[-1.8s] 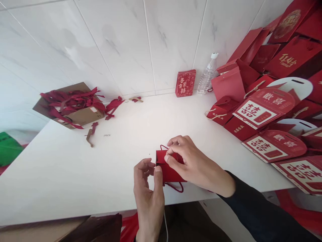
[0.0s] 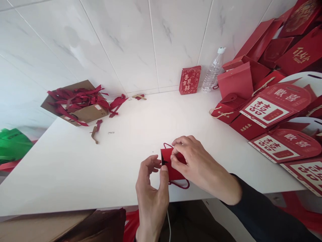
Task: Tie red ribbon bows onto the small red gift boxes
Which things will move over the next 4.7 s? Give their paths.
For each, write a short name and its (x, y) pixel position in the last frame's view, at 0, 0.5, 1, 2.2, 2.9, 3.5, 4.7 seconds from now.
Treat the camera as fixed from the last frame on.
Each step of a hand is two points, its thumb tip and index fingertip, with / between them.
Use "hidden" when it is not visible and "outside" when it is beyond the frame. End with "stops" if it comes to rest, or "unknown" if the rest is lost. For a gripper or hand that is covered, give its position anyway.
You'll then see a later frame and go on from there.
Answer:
small red gift box with red cord handles: (173, 166) (173, 166) (173, 166) (173, 166) (177, 162) (183, 165) (182, 166)
red satin ribbon: (168, 161) (167, 161) (167, 161) (166, 162) (156, 160) (159, 166) (186, 167)
left hand: (162, 165)/(158, 158) (163, 164)/(157, 158) (161, 162)/(159, 159) (164, 164)/(158, 157) (140, 160)/(145, 164) (148, 170)/(151, 172) (168, 153)/(167, 160)
right hand: (174, 155)/(175, 162) (173, 154)/(174, 161) (174, 152)/(174, 161) (170, 155)/(172, 163) (181, 160)/(177, 144) (203, 165)/(199, 154) (205, 169)/(200, 169)

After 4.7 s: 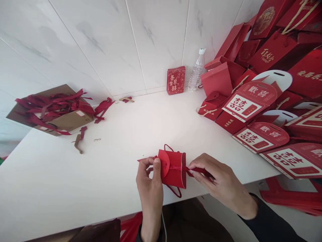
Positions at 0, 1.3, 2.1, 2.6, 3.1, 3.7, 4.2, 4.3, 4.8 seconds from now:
small red gift box with red cord handles: (172, 169) (177, 170) (178, 171) (180, 174) (179, 172) (176, 170) (178, 170) (181, 170) (181, 170)
red satin ribbon: (176, 168) (165, 151) (166, 150) (153, 160) (167, 160) (176, 165) (176, 166) (177, 166) (181, 164)
left hand: (157, 157)/(157, 163) (162, 152)/(163, 152) (170, 149)/(177, 165) (165, 157)/(171, 150) (166, 161)/(169, 155) (155, 170)/(158, 165) (166, 170)/(168, 166) (164, 168)/(167, 166) (162, 168)/(167, 169)
right hand: (194, 169)/(189, 169) (186, 153)/(194, 166) (181, 153)/(173, 151) (173, 155)/(167, 158) (182, 148)/(182, 150) (203, 153)/(203, 154) (191, 173)/(185, 174) (195, 164)/(192, 170) (200, 147)/(200, 158)

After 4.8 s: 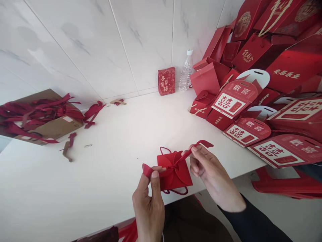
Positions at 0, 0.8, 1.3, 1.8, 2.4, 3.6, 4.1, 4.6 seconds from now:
small red gift box with red cord handles: (174, 171) (180, 172) (179, 175) (179, 173) (186, 176) (184, 174) (182, 171) (182, 170)
red satin ribbon: (175, 164) (177, 149) (169, 155) (172, 153) (174, 154) (176, 164) (177, 161) (175, 156)
left hand: (155, 170)/(161, 170) (168, 154)/(168, 167) (165, 150)/(169, 159) (168, 153)/(172, 159) (179, 159)/(185, 165) (182, 162)/(180, 167) (174, 164)/(178, 155) (168, 161)/(174, 154)
right hand: (191, 147)/(192, 157) (180, 151)/(184, 157) (173, 154)/(167, 155) (183, 151)/(178, 150) (180, 157)/(178, 160) (180, 169)/(169, 154) (181, 165)/(176, 164) (177, 155)/(187, 167)

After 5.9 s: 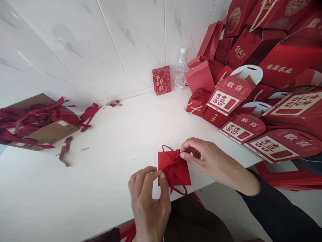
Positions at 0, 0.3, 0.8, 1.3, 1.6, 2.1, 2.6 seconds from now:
small red gift box with red cord handles: (174, 169) (175, 170) (171, 169) (172, 171) (175, 174) stops
red satin ribbon: (172, 165) (174, 166) (173, 160) (173, 166) (177, 171) (174, 178) (174, 174)
left hand: (160, 174)/(163, 175) (158, 183)/(162, 185) (158, 181)/(160, 186) (165, 179)/(168, 177) (165, 178)/(168, 178) (166, 181)/(171, 186) (154, 188)/(157, 184)
right hand: (182, 153)/(182, 156) (185, 152)/(185, 155) (176, 174)/(169, 172) (184, 182)/(181, 187) (189, 178)/(188, 181) (171, 166)/(178, 169) (184, 147)/(180, 143)

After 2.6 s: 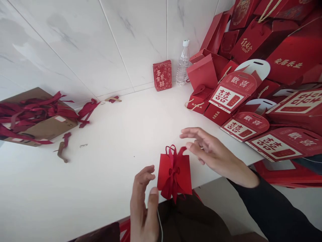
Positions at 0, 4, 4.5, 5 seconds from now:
small red gift box with gold cord handles: (199, 99) (197, 82) (206, 89) (199, 92)
left hand: (153, 186)/(157, 181) (198, 93)/(194, 82) (190, 100)/(194, 96) (192, 105)/(192, 87)

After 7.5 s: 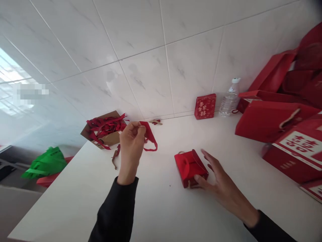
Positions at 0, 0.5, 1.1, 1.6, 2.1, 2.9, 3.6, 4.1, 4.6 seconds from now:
small red gift box with gold cord handles: (191, 169) (191, 169) (194, 201) (193, 202) (194, 206) (191, 207) (191, 207) (189, 205) (195, 204)
red satin ribbon: (150, 136) (223, 183) outside outside outside outside outside outside (167, 192)
left hand: (144, 127)/(144, 128) (228, 164)/(217, 167) (189, 198)/(191, 179) (191, 200)/(197, 191) (190, 199)/(192, 201) (177, 200)/(172, 189) (176, 200)/(173, 189) (174, 196)/(175, 201) (129, 192)/(128, 197)
right hand: (199, 174)/(201, 155) (237, 211)/(214, 177) (229, 192)/(235, 206) (212, 198)/(224, 219) (199, 195)/(194, 192) (188, 196)/(202, 212) (184, 196)/(196, 210) (181, 195)/(192, 209) (198, 211)/(193, 179)

